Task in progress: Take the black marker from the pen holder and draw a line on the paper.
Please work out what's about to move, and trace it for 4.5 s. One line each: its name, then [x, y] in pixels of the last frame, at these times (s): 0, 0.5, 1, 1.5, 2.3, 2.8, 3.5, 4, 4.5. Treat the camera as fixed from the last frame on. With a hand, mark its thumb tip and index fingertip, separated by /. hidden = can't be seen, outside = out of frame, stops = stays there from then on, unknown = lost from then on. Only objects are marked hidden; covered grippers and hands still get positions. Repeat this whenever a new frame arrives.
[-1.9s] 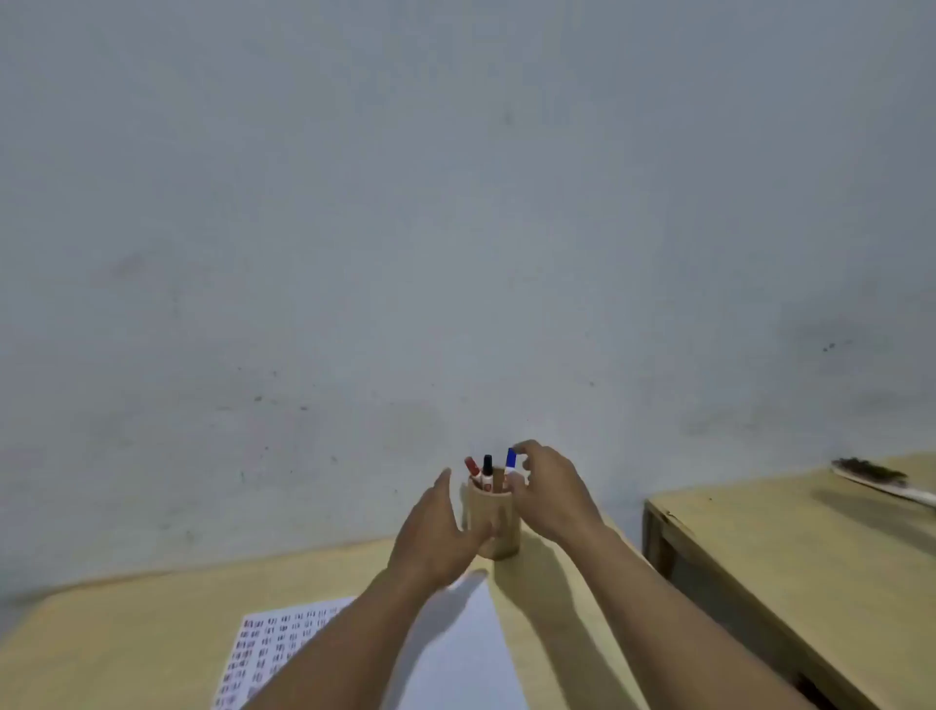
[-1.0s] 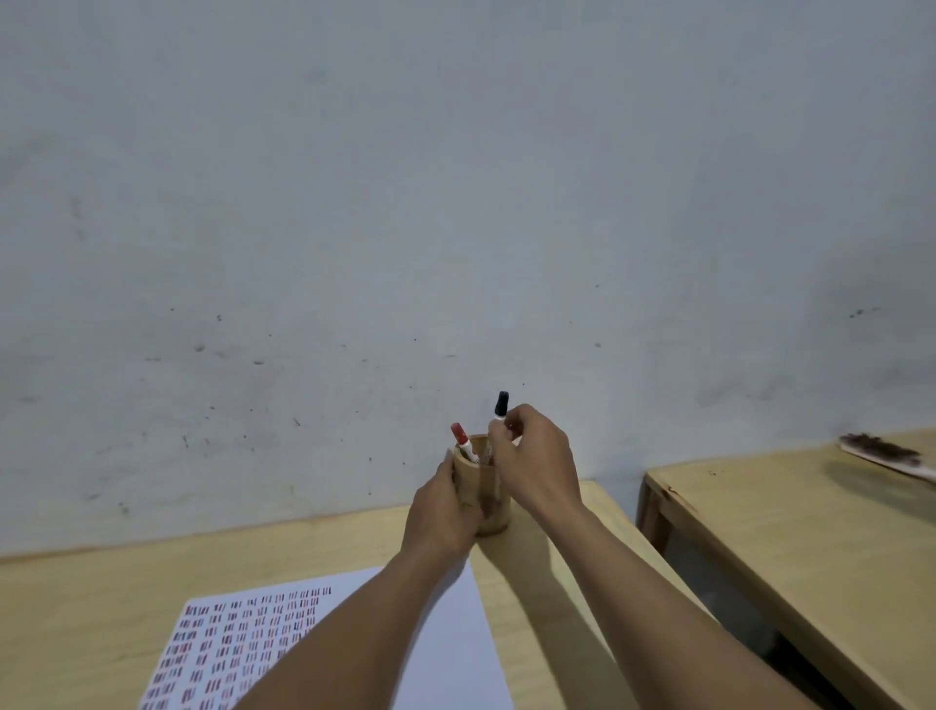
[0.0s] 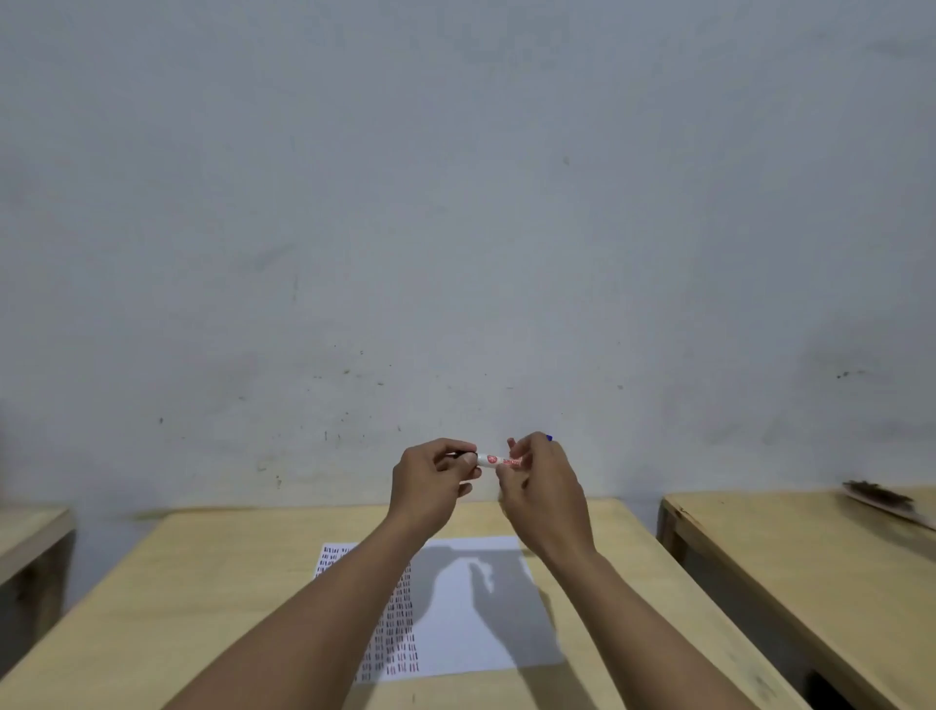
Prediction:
black marker: [496, 461] [498, 511] [465, 521] [449, 517] [448, 519] [448, 519] [454, 504] [431, 523] [440, 517]
black marker cap: [464, 457] [441, 500] [338, 517] [303, 544] [303, 552] [303, 552] [303, 552] [313, 551] [374, 522]
left hand: [468, 461]/[476, 458] [440, 496]/[444, 501] [358, 522]/[354, 519] [299, 547]/[301, 521] [295, 585]/[299, 552] [295, 586]/[298, 553] [288, 559]/[278, 539] [303, 548]/[311, 545] [367, 521]/[373, 520]
right hand: [505, 462]/[509, 460] [454, 491]/[450, 505] [426, 513]/[425, 523] [412, 520]/[410, 527] [425, 532]/[429, 548] [425, 533]/[431, 552] [423, 510]/[432, 521] [409, 524]/[404, 535] [416, 510]/[410, 520]

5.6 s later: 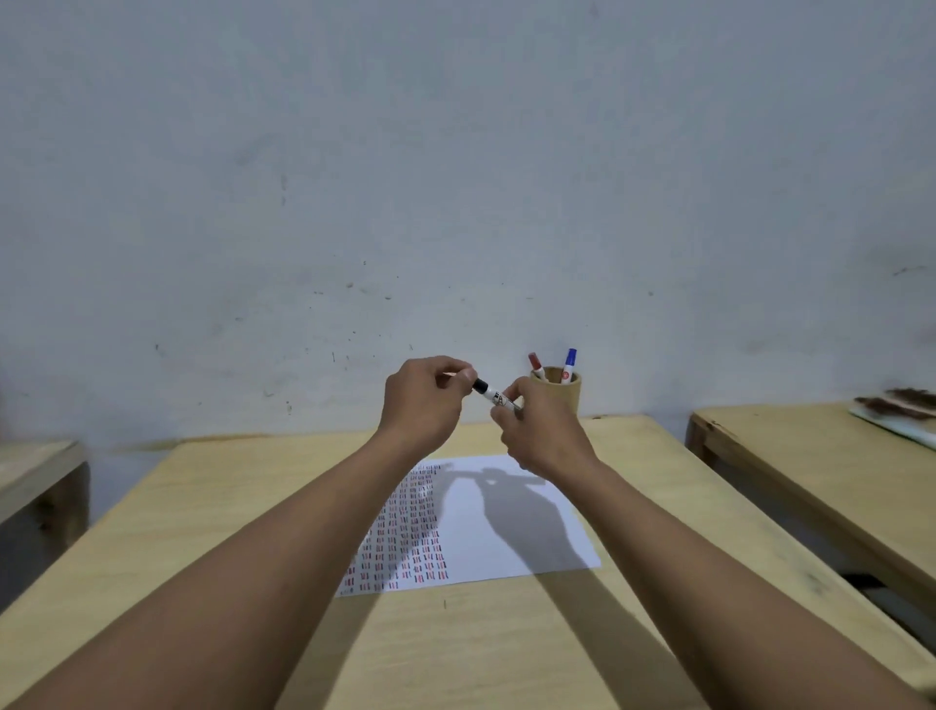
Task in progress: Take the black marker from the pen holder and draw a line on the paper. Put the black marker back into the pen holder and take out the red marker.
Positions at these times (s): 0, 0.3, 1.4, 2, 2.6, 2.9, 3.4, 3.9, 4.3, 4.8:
black marker: [503, 403] [559, 351] hidden hidden hidden hidden [553, 371] stops
red marker: [540, 373] [540, 373] [539, 367] [547, 350] [541, 359] [518, 376] [515, 384] [462, 416] [455, 426] [477, 418]
black marker cap: [480, 386] [549, 319] hidden hidden hidden hidden [557, 354] stops
red marker cap: [534, 360] [534, 360] [536, 357] [549, 323] [524, 321] [495, 353] [460, 370] [406, 408] [365, 438] [320, 472]
left hand: [465, 365]/[476, 373] [508, 390]/[504, 384] [546, 419]/[537, 396] [550, 418]/[539, 397] [491, 367]/[499, 341] [497, 356]/[495, 343] [451, 366]/[457, 365] [396, 392]/[406, 410] [318, 458]/[324, 454] [300, 474]/[299, 452]
right hand: [498, 407]/[500, 412] [556, 348]/[556, 365] [546, 368]/[551, 375] [550, 339]/[551, 347] [532, 337]/[530, 339] [513, 373]/[504, 373] [491, 365]/[481, 394] [435, 403]/[428, 417] [425, 421]/[420, 428] [446, 426]/[445, 438]

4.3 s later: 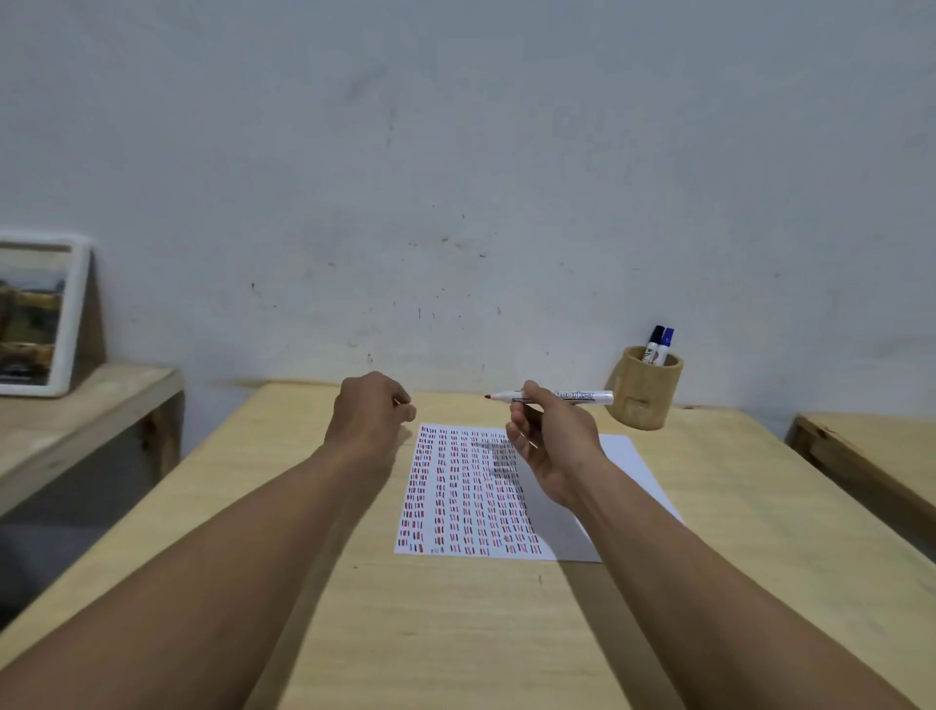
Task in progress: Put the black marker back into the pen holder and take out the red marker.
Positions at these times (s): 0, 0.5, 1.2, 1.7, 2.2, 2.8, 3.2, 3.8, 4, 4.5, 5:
red marker: [551, 397] [573, 391] [567, 411] [564, 412] [564, 412] [571, 397] [570, 407] [612, 386] [628, 375] [625, 371] [649, 352]
red marker cap: [455, 398] [403, 427] [403, 427] [403, 427] [403, 427] [418, 420] [430, 414] [535, 387] [556, 372] [577, 356] [632, 307]
left hand: [404, 413]/[410, 410] [386, 427]/[384, 405] [392, 457]/[392, 428] [393, 457]/[393, 430] [394, 458]/[392, 430] [395, 430]/[407, 411] [422, 408]/[425, 409] [526, 387]/[530, 383] [544, 373]/[547, 373] [570, 352]/[575, 353] [606, 303]/[624, 315]
right hand: [520, 388]/[514, 394] [539, 397]/[536, 408] [538, 420]/[540, 441] [535, 422]/[539, 443] [537, 425]/[542, 443] [538, 392]/[540, 405] [545, 397]/[540, 408] [578, 373]/[579, 388] [599, 361]/[601, 374] [616, 354]/[634, 359] [644, 347]/[645, 364]

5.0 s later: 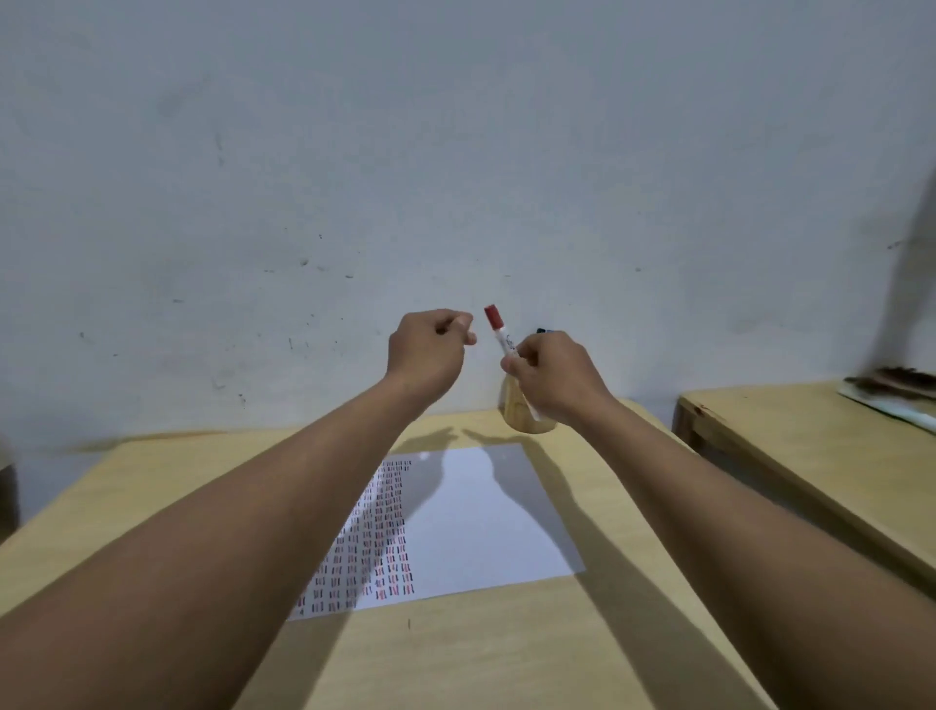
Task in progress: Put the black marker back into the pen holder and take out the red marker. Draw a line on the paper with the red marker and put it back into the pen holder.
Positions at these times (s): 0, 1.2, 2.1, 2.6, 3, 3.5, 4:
blue marker: hidden [548, 354] [511, 351] [473, 348] [469, 384] [451, 408] [459, 417]
red marker cap: [494, 316] [517, 338] stops
blue marker cap: hidden [550, 337] [485, 330] [418, 340] [384, 381] [278, 469] [278, 466]
left hand: [464, 316]/[483, 327] [544, 399]/[521, 372] [455, 354]/[462, 324] [407, 339]/[416, 336] [369, 371]/[377, 379] [267, 463]/[281, 443] [257, 472]/[264, 458]
right hand: [511, 356]/[515, 372] [542, 359]/[549, 359] [496, 351]/[494, 339] [455, 345]/[460, 374] [424, 372]/[418, 386] [408, 423]/[404, 434] [426, 432]/[427, 441]

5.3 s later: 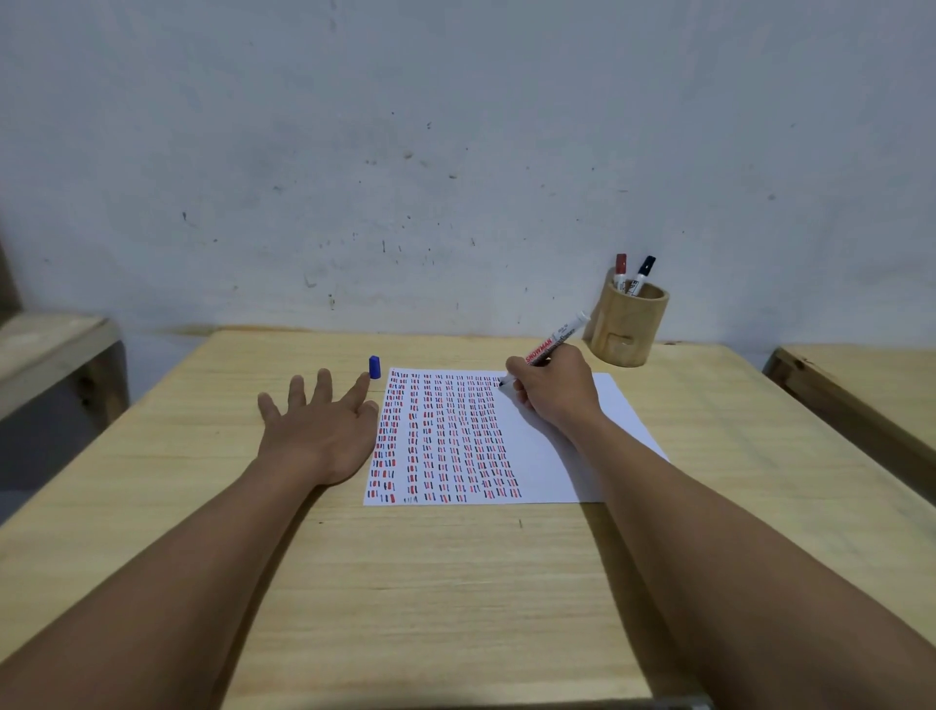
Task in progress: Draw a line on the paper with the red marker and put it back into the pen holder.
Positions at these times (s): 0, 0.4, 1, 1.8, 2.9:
blue marker: [546, 348] [557, 343] [556, 334] [580, 314] [623, 279]
blue marker cap: [374, 366] [374, 366] [372, 378] [499, 323] [613, 243]
left hand: [368, 399]/[362, 368] [366, 399]/[359, 369] [362, 369]/[373, 364] [484, 322]/[493, 324] [591, 240]/[604, 266]
right hand: [516, 365]/[522, 385] [524, 357]/[525, 378] [523, 337]/[520, 348] [538, 306]/[525, 325] [623, 281]/[616, 288]

